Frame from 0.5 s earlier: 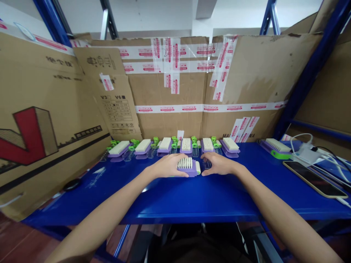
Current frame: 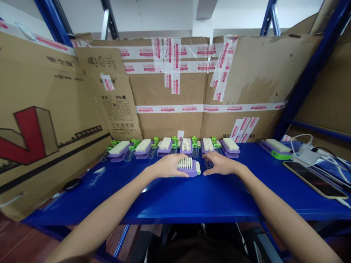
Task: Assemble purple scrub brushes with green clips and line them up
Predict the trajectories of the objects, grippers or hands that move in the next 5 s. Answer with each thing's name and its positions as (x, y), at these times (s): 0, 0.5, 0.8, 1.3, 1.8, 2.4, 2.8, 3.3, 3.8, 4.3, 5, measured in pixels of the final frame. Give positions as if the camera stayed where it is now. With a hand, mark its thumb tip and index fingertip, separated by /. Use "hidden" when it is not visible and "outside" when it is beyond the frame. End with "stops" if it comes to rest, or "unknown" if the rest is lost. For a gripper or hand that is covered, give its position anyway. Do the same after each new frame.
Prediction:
purple scrub brush with white bristles: (187, 167) (187, 166) (187, 166) (187, 163) (187, 158) (189, 162) (188, 164) (185, 157) (188, 159) (188, 161) (193, 166)
left hand: (189, 177)/(189, 158) (190, 177)/(189, 158) (190, 177)/(189, 158) (190, 173)/(189, 155) (191, 162)/(188, 148) (191, 162)/(190, 148) (186, 156)/(191, 162) (185, 152)/(186, 151) (192, 163)/(189, 150) (194, 169)/(190, 149) (193, 166)/(189, 151)
right hand: (203, 175)/(201, 160) (194, 178)/(192, 159) (194, 178)/(190, 160) (194, 172)/(191, 157) (193, 161)/(194, 146) (194, 161)/(196, 150) (194, 164)/(193, 151) (192, 161)/(193, 151) (191, 162)/(197, 157) (197, 155)/(195, 147) (201, 154)/(196, 148)

